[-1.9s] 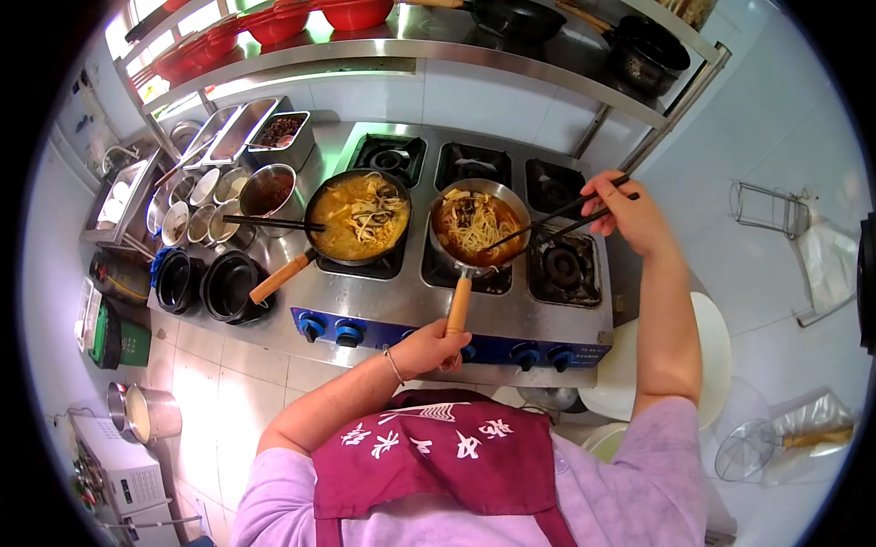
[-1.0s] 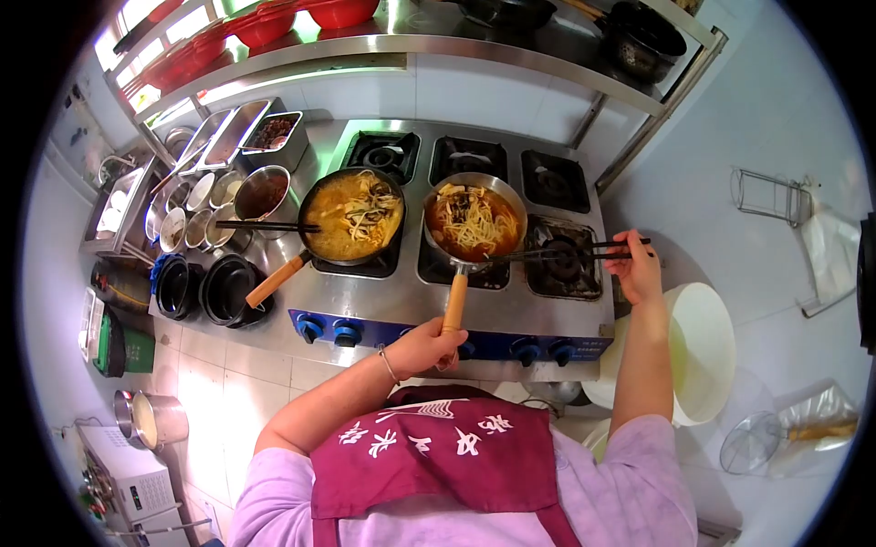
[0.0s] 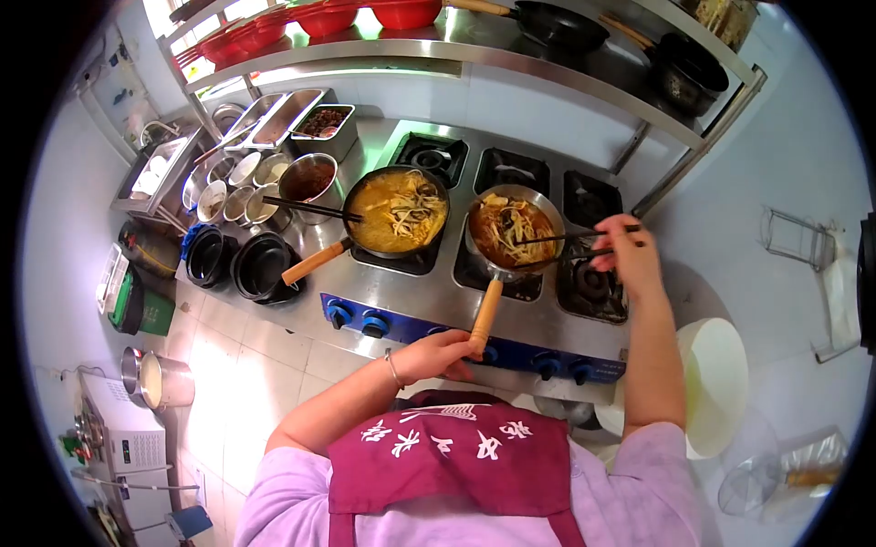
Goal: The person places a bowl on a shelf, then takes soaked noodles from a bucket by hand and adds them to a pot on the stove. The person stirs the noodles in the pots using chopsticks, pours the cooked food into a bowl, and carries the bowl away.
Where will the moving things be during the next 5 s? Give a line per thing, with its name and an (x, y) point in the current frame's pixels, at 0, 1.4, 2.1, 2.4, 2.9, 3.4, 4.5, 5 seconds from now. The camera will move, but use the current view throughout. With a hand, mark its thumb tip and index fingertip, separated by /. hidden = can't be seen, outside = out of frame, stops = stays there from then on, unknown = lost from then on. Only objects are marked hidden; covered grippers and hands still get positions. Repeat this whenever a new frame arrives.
pair of long black chopsticks: (578, 245) (453, 219) (430, 265) stops
pair of long black chopsticks: (312, 208) (312, 208) (309, 205) (338, 235) (371, 207) (421, 228) (364, 250) (378, 224)
left hand: (474, 343)/(481, 346) (263, 301)/(281, 303) (290, 200)/(293, 194) (324, 235)/(329, 220) (294, 255)/(304, 250) (299, 275)/(311, 267) stops
right hand: (619, 217)/(604, 228) (499, 212)/(505, 220) (510, 293)/(510, 259) (299, 245)/(320, 208) (355, 192)/(361, 192) (416, 205)/(414, 213) (346, 246)/(349, 246) (359, 218)/(364, 219)

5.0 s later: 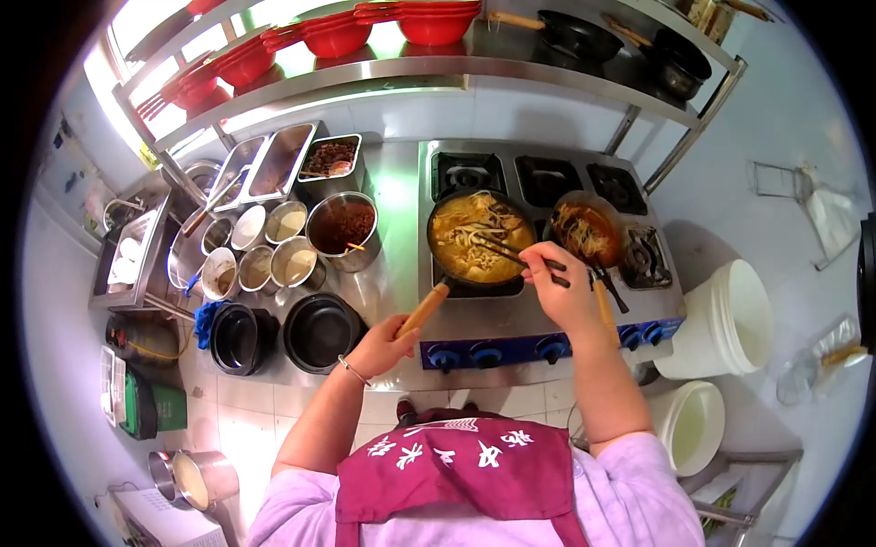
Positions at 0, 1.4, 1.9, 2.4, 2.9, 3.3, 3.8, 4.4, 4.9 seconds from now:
pair of long black chopsticks: (520, 257) (534, 266) (492, 281) (532, 252) (509, 262) (515, 276) (516, 268) (528, 253) (494, 266)
left hand: (418, 333)/(416, 325) (405, 344)/(408, 337) stops
right hand: (528, 257)/(527, 257) (594, 290)/(573, 287) (500, 289)/(501, 288) (569, 237)/(553, 246) (529, 264)/(521, 269) (538, 270)/(533, 277) (537, 260)/(527, 265) (561, 240)/(549, 249) (505, 266)/(504, 267)

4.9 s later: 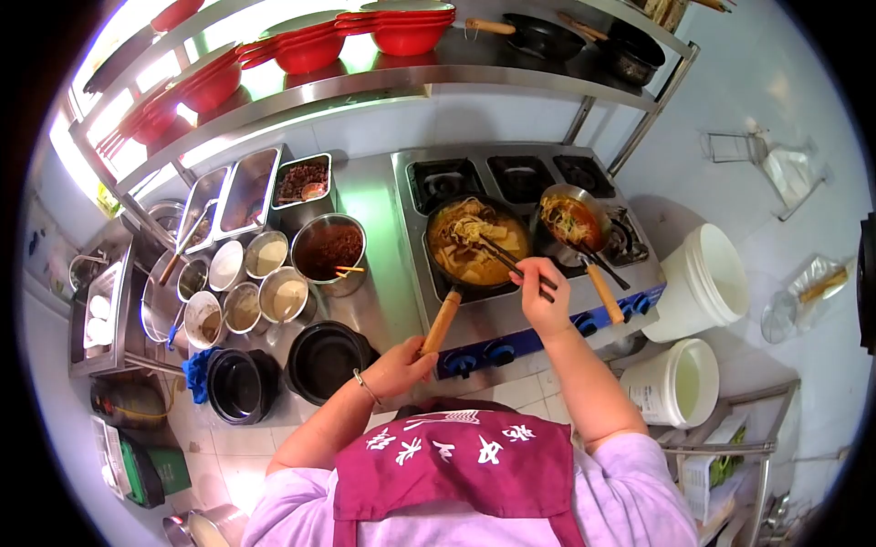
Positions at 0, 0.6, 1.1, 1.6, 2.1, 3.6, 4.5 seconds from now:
pair of long black chopsticks: (517, 267) (532, 220) (546, 223) (546, 251) (523, 225) (500, 221) (523, 251)
right hand: (524, 265)/(522, 266) (557, 197)/(546, 209) (564, 197)/(556, 213) (572, 226)/(558, 241) (546, 208)/(533, 217) (500, 196)/(502, 210) (533, 240)/(527, 245)

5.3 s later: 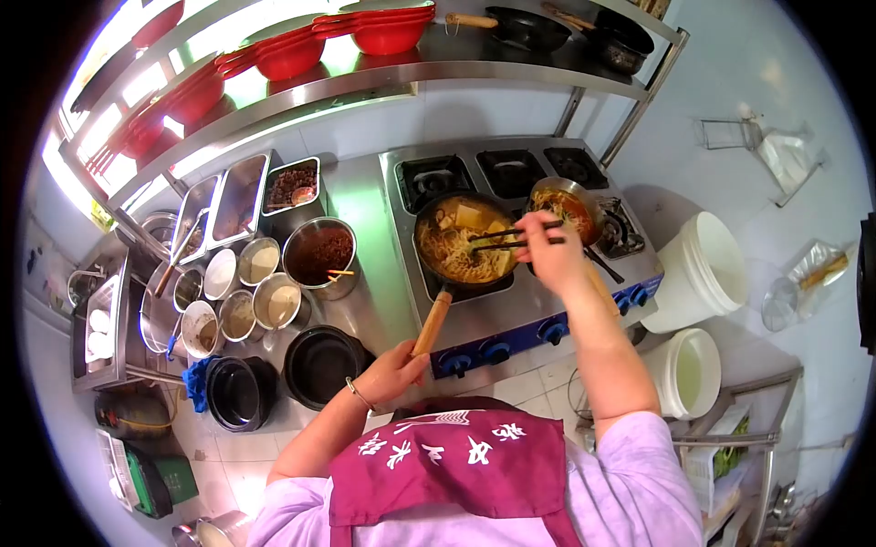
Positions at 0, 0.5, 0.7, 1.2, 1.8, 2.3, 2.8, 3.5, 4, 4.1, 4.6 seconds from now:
pair of long black chopsticks: (515, 238) (503, 240) (521, 239) (580, 258) (652, 422) (535, 249) (524, 234) (533, 257) (538, 241) (536, 238) (500, 257)
left hand: (426, 359)/(426, 353) (420, 361)/(420, 352) (404, 361)/(406, 349) (353, 352)/(359, 341) (330, 347)/(340, 339) (336, 364)/(344, 355) (355, 374)/(362, 365) (383, 369)/(389, 360) (371, 368)/(377, 360) stops
right hand: (524, 222)/(516, 231) (515, 220)/(509, 229) (537, 219)/(527, 230) (675, 249)/(650, 251) (691, 288)/(683, 322) (619, 243)/(594, 247) (554, 213)/(541, 221) (574, 245)/(552, 252) (592, 235)/(568, 240) (570, 227)/(551, 234) (507, 254)/(506, 253)

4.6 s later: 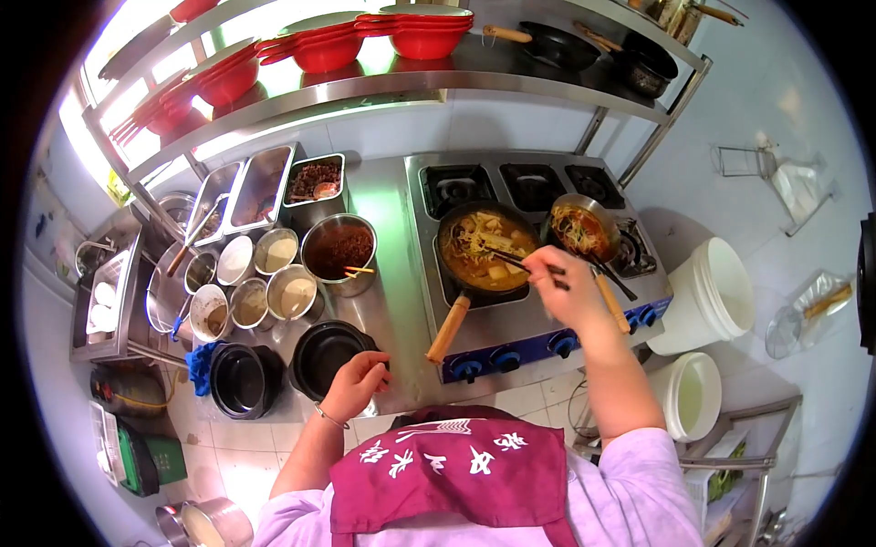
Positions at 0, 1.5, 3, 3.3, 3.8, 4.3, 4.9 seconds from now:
pair of long black chopsticks: (609, 275) (609, 275) (609, 275) (609, 275) (609, 275) (609, 275) (649, 231)
pair of long black chopsticks: (526, 265) (535, 261) (558, 268) (533, 279) (494, 308) stops
right hand: (532, 263)/(531, 262) (543, 248)/(544, 252) (597, 265)/(578, 268) (553, 268)/(541, 275) (496, 330)/(496, 302) (642, 321)/(653, 283) (666, 211)/(660, 216)

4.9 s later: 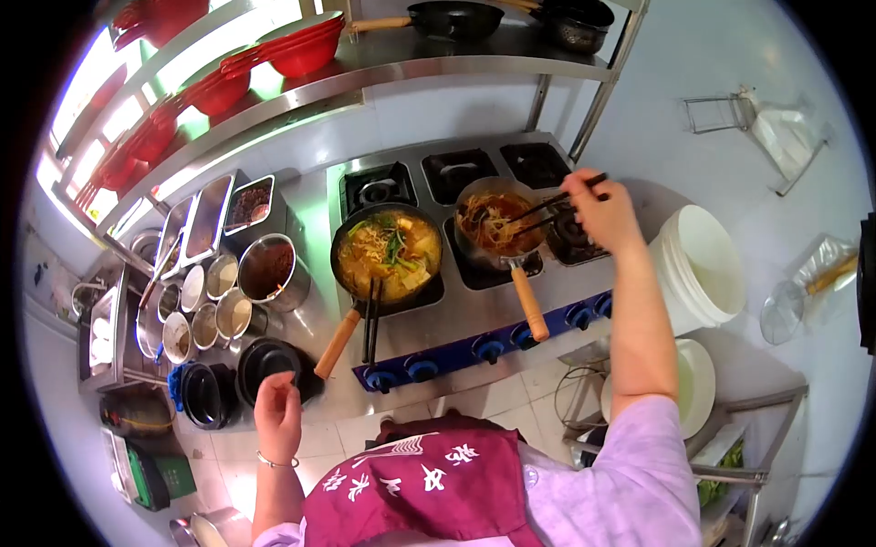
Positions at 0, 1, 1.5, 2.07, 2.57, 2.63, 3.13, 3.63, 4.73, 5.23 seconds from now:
pair of long black chopsticks: (550, 209) (567, 229) (547, 196) (516, 215) (518, 209) (529, 205) (573, 217) (546, 200) (544, 213) (548, 228)
left hand: (296, 391)/(294, 377) (356, 387)/(342, 352) (347, 384)/(337, 357) (343, 381)/(336, 360) (344, 384)/(340, 364) (344, 384)/(340, 364) (349, 381)/(344, 362) (348, 386)/(343, 367) (341, 386)/(338, 369) (340, 390)/(338, 375)
right hand: (567, 180)/(565, 188) (617, 217)/(597, 224) (583, 173)/(568, 185) (523, 197)/(525, 199) (529, 181)/(526, 192) (549, 172)/(543, 185) (608, 195)/(591, 205) (591, 178)/(571, 189) (554, 198)/(548, 208) (555, 213)/(553, 221)

